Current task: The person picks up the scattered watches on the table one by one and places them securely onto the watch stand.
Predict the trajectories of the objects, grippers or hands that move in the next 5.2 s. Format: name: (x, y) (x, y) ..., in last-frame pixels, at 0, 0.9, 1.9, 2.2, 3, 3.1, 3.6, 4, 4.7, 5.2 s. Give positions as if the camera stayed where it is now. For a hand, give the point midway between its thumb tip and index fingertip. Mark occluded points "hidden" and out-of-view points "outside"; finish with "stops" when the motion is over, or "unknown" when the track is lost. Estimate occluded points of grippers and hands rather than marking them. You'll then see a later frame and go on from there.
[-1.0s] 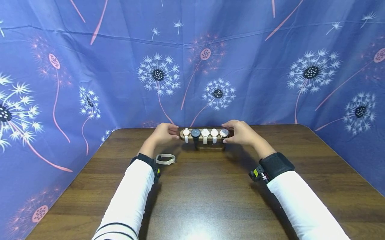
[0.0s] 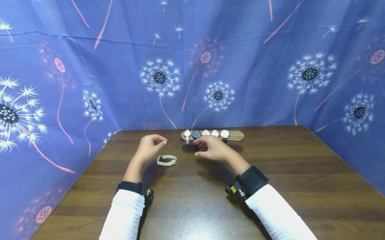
white-faced watch with cream strap: (167, 161) (164, 160) (159, 164) (161, 164) (195, 140) (200, 138) (211, 133) stops
left hand: (168, 142) (160, 143) (158, 142) (160, 141) (192, 137) (198, 137) (215, 135) (212, 134) (212, 133) (219, 133)
right hand: (198, 150) (167, 161) (161, 166) (163, 165) (197, 139) (203, 137) (216, 133) (218, 134) (220, 132) (221, 131)

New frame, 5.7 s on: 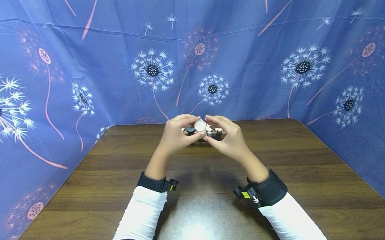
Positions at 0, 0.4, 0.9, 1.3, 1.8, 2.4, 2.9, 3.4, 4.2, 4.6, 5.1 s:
white-faced watch with cream strap: (200, 126) (205, 134) (207, 133) (211, 131) (245, 125) (246, 129) (240, 128) (238, 128) (234, 128) (232, 129) (229, 129)
left hand: (206, 127) (209, 133) (209, 133) (206, 132) (183, 128) (177, 129) stops
right hand: (209, 129) (211, 133) (211, 133) (218, 130) (250, 124) (252, 129) (244, 127) (242, 128) (237, 129) (235, 129) (231, 129)

